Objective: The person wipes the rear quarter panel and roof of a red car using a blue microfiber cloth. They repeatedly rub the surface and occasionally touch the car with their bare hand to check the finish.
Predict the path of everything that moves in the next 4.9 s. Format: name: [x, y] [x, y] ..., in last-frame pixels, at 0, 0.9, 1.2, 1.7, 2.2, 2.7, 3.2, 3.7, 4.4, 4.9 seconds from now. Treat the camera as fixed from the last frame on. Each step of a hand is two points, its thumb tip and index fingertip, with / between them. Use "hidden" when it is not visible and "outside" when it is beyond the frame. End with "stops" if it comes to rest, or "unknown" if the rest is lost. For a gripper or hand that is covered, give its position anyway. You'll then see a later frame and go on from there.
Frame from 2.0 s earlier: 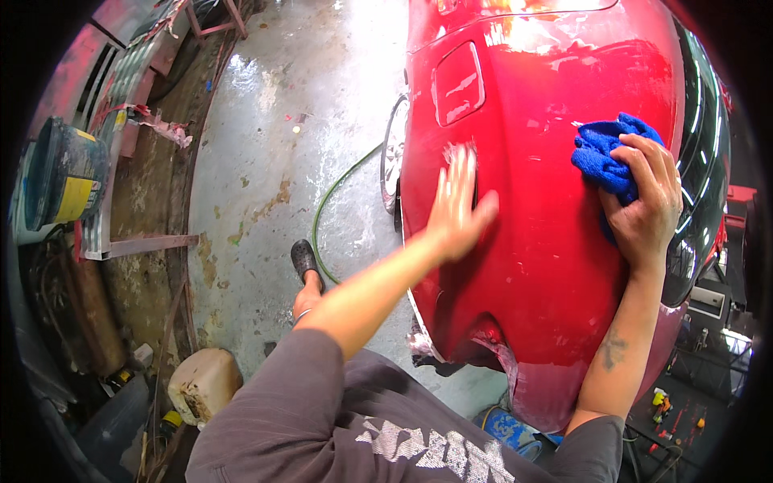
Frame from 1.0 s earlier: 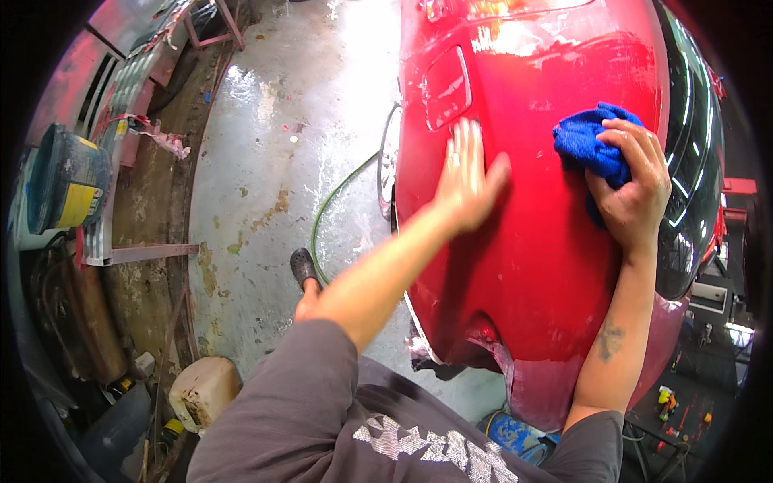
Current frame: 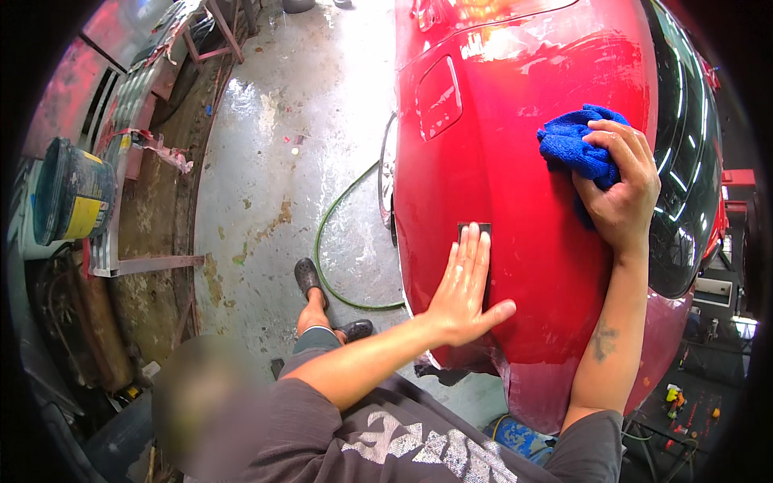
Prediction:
blue microfiber cloth: [579, 144] [579, 143] [574, 139] [578, 145] [580, 143] [575, 135] [570, 126] [569, 125] [581, 145] [580, 148]
black sanding block: [475, 234] hidden hidden [442, 260] hidden hidden hidden hidden [456, 287] hidden
left hand: [514, 277]/[480, 208] [475, 260]/[453, 209] [473, 268]/[444, 217] [469, 288]/[444, 239] [478, 293]/[454, 232] [487, 226]/[461, 170] [482, 172]/[458, 129] [490, 160]/[454, 121] [471, 290]/[446, 237] [460, 206]/[427, 173]
right hand: [587, 161]/[593, 138] [587, 156]/[595, 133] [585, 157]/[593, 133] [586, 162]/[596, 139] [585, 160]/[594, 136] [583, 154]/[592, 130] [581, 147]/[589, 123] [579, 145]/[587, 122] [585, 163]/[595, 141] [584, 169]/[595, 144]

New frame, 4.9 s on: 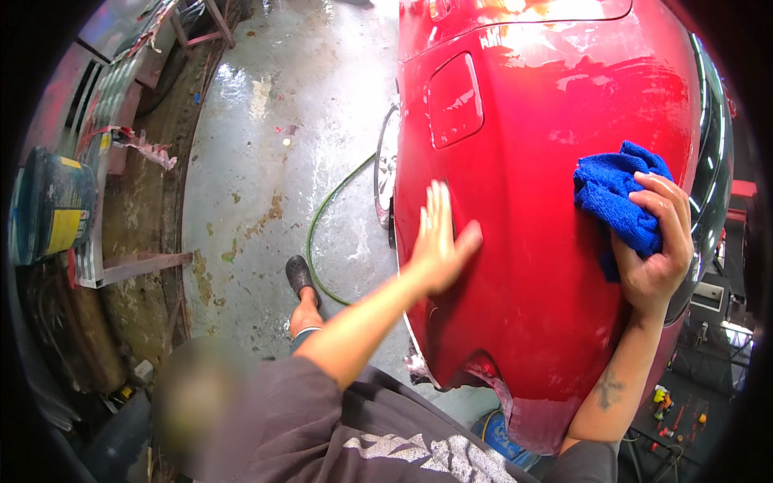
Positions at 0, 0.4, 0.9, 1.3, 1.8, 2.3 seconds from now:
blue microfiber cloth: [620, 196] [622, 198] [616, 191] [622, 201] [632, 225] [638, 240]
left hand: [470, 226]/[434, 185] [483, 234]/[442, 189] [468, 217]/[436, 177] [439, 165]/[416, 137] [444, 183]/[426, 145] [443, 192]/[424, 148]
right hand: [618, 219]/[637, 196] [616, 229]/[639, 208] [615, 222]/[637, 199] [613, 230]/[644, 210] [636, 255]/[656, 239] [654, 289]/[666, 252]

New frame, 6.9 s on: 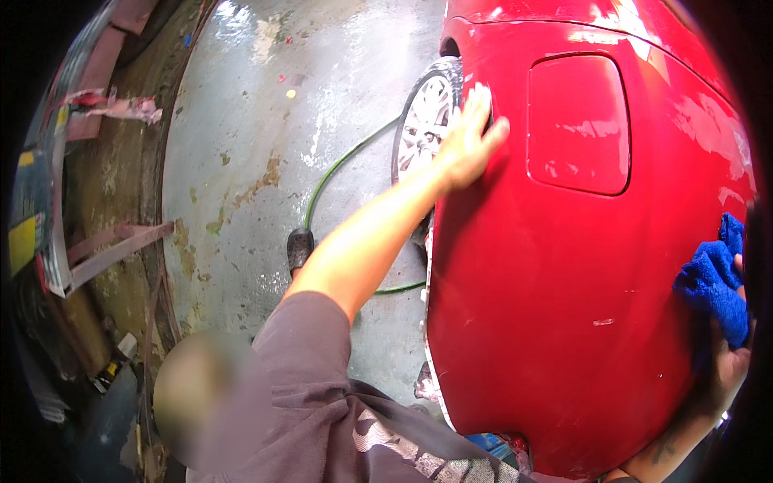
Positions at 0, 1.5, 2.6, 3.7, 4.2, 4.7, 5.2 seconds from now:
black sanding block: [487, 116] hidden hidden [644, 261] [677, 232] [703, 158] [720, 119]
left hand: [505, 129]/[479, 93] [491, 318]/[475, 262] [558, 313]/[564, 272] [641, 302]/[659, 212] [665, 285]/[689, 185] [706, 225]/[697, 121] [731, 186]/[705, 90]

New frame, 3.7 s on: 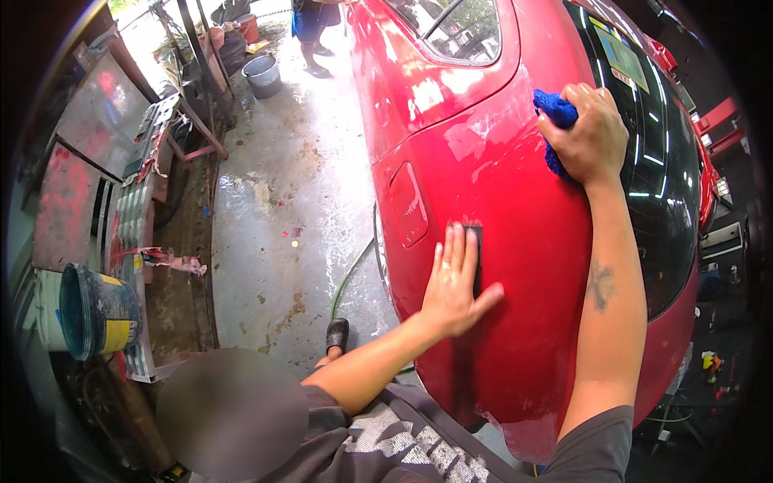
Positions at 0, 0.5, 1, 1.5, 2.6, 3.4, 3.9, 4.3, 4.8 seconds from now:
black sanding block: [472, 245] [479, 214] [473, 157] [470, 119] [512, 180] [528, 196] [509, 128] [474, 156] [488, 131]
left hand: [496, 267]/[462, 214] [502, 246]/[468, 184] [505, 189]/[462, 139] [505, 145]/[457, 110] [530, 219]/[501, 154] [534, 231]/[520, 169] [533, 176]/[504, 119] [498, 195]/[465, 145] [514, 165]/[479, 118]

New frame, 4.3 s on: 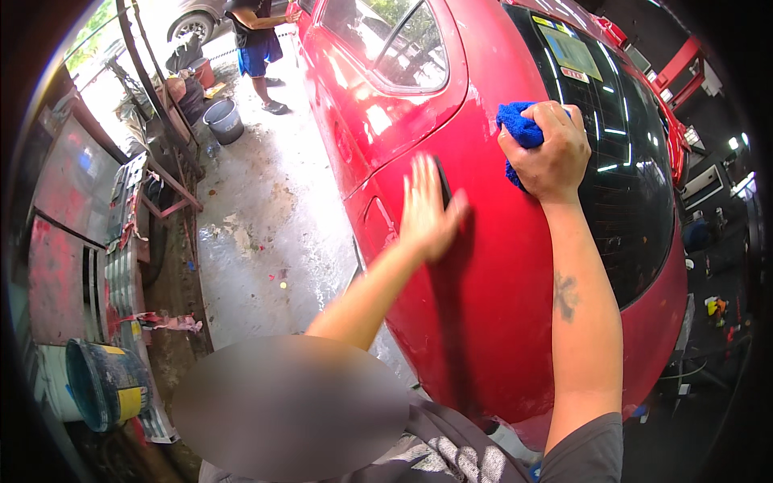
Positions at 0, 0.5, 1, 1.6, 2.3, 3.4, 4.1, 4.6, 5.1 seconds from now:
blue microfiber cloth: [518, 127] [514, 124] [520, 131] [360, 181] [315, 195] [494, 64] [536, 87] [542, 96] [540, 97]
black sanding block: [441, 182] [451, 156] [417, 154] [376, 154] [373, 205] [370, 254] [410, 200] [445, 184] [520, 150]
left hand: [469, 216]/[431, 173] [481, 185]/[441, 144] [427, 246]/[427, 223] [348, 170]/[376, 170] [322, 149]/[352, 199] [467, 86]/[519, 62] [517, 86]/[547, 76] [526, 95]/[561, 80] [524, 94]/[556, 77]
right hand: [507, 127]/[525, 120] [506, 128]/[522, 119] [511, 135]/[528, 127] [345, 181]/[365, 167] [364, 209]/[383, 206] [351, 250]/[390, 267] [385, 187]/[412, 182] [416, 171]/[447, 166] [461, 142]/[497, 130]

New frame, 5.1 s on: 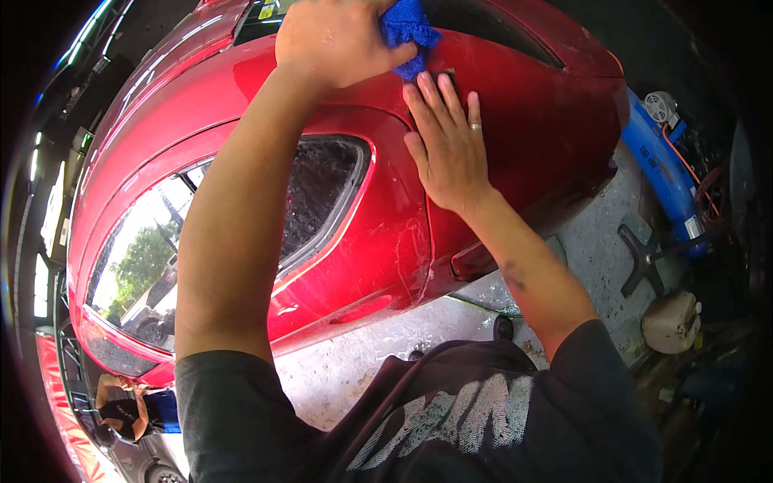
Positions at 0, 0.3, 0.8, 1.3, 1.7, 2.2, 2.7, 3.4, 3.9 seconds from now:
blue microfiber cloth: [409, 34] [412, 34] [396, 26] [237, 54] [244, 52] [199, 80] [184, 92] [170, 87] [167, 87]
black sanding block: [443, 82] [428, 80] [402, 78] [374, 78] [315, 71] [311, 56] [371, 46] [287, 61] [232, 81]
left hand: [401, 49]/[378, 8] [403, 49]/[382, 5] [388, 41]/[365, 0] [248, 62]/[219, 34] [243, 59]/[213, 36] [210, 82]/[179, 68] [193, 95]/[162, 85] [172, 89]/[148, 82] [169, 88]/[142, 84]
right hand: [408, 153]/[413, 103] [419, 181]/[420, 134] [412, 131]/[393, 90] [417, 137]/[380, 106] [368, 126]/[326, 95] [359, 111]/[313, 85] [401, 106]/[350, 77] [319, 109]/[269, 89] [292, 127]/[243, 110]

